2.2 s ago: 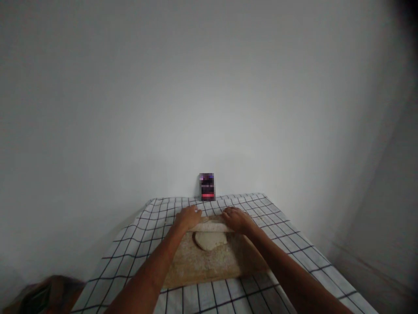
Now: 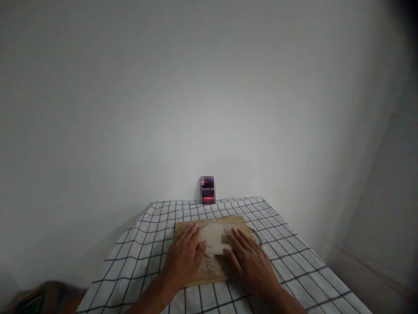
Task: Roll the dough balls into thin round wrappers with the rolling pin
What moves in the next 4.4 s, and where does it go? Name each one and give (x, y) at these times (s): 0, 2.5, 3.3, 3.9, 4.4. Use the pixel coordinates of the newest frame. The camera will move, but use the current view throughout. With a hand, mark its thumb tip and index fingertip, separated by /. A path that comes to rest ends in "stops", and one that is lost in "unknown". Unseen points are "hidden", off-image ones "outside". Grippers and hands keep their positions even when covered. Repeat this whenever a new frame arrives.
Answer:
floured wooden rolling pin: (215, 249) (213, 230) (212, 238) (212, 230) (213, 238)
left hand: (202, 243)/(203, 230) (198, 224)/(202, 227) (200, 232)/(202, 224) (199, 223)/(203, 221) (198, 234)/(203, 228)
right hand: (227, 251)/(225, 235) (224, 221)/(224, 222) (225, 227)/(223, 228) (224, 217)/(223, 221) (229, 232)/(229, 240)

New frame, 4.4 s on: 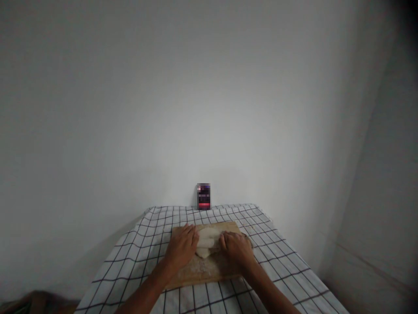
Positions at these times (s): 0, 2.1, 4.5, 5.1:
floured wooden rolling pin: (208, 242) (211, 239) (209, 260) (208, 246)
left hand: (193, 238)/(199, 233) (198, 231)/(198, 234) (196, 241)/(197, 233) (196, 233)/(199, 226)

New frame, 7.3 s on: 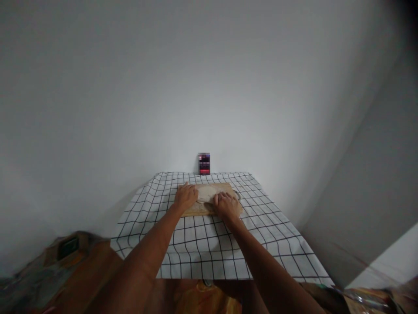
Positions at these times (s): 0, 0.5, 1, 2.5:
floured wooden rolling pin: (205, 206) (209, 193) (208, 192) (205, 194)
right hand: (217, 195)/(218, 199) (219, 184)/(219, 189) (218, 183)/(218, 188) (212, 185)/(210, 184)

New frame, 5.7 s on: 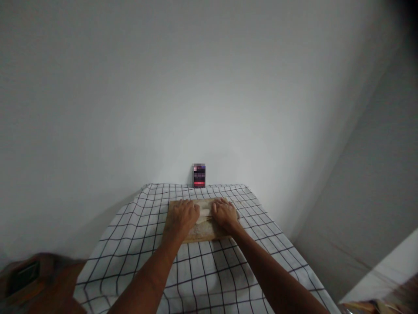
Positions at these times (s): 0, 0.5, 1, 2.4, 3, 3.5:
left hand: (196, 208)/(196, 208) (196, 208)/(196, 207) (197, 206)/(196, 209) (197, 201)/(196, 200) (198, 196)/(197, 200) unknown

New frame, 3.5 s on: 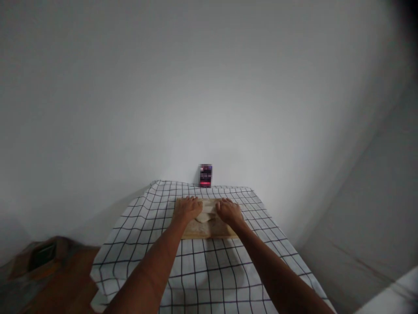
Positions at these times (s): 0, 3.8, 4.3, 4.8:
right hand: (219, 203)/(219, 207) (219, 197)/(217, 200) (212, 194)/(211, 194) (223, 206)/(220, 204)

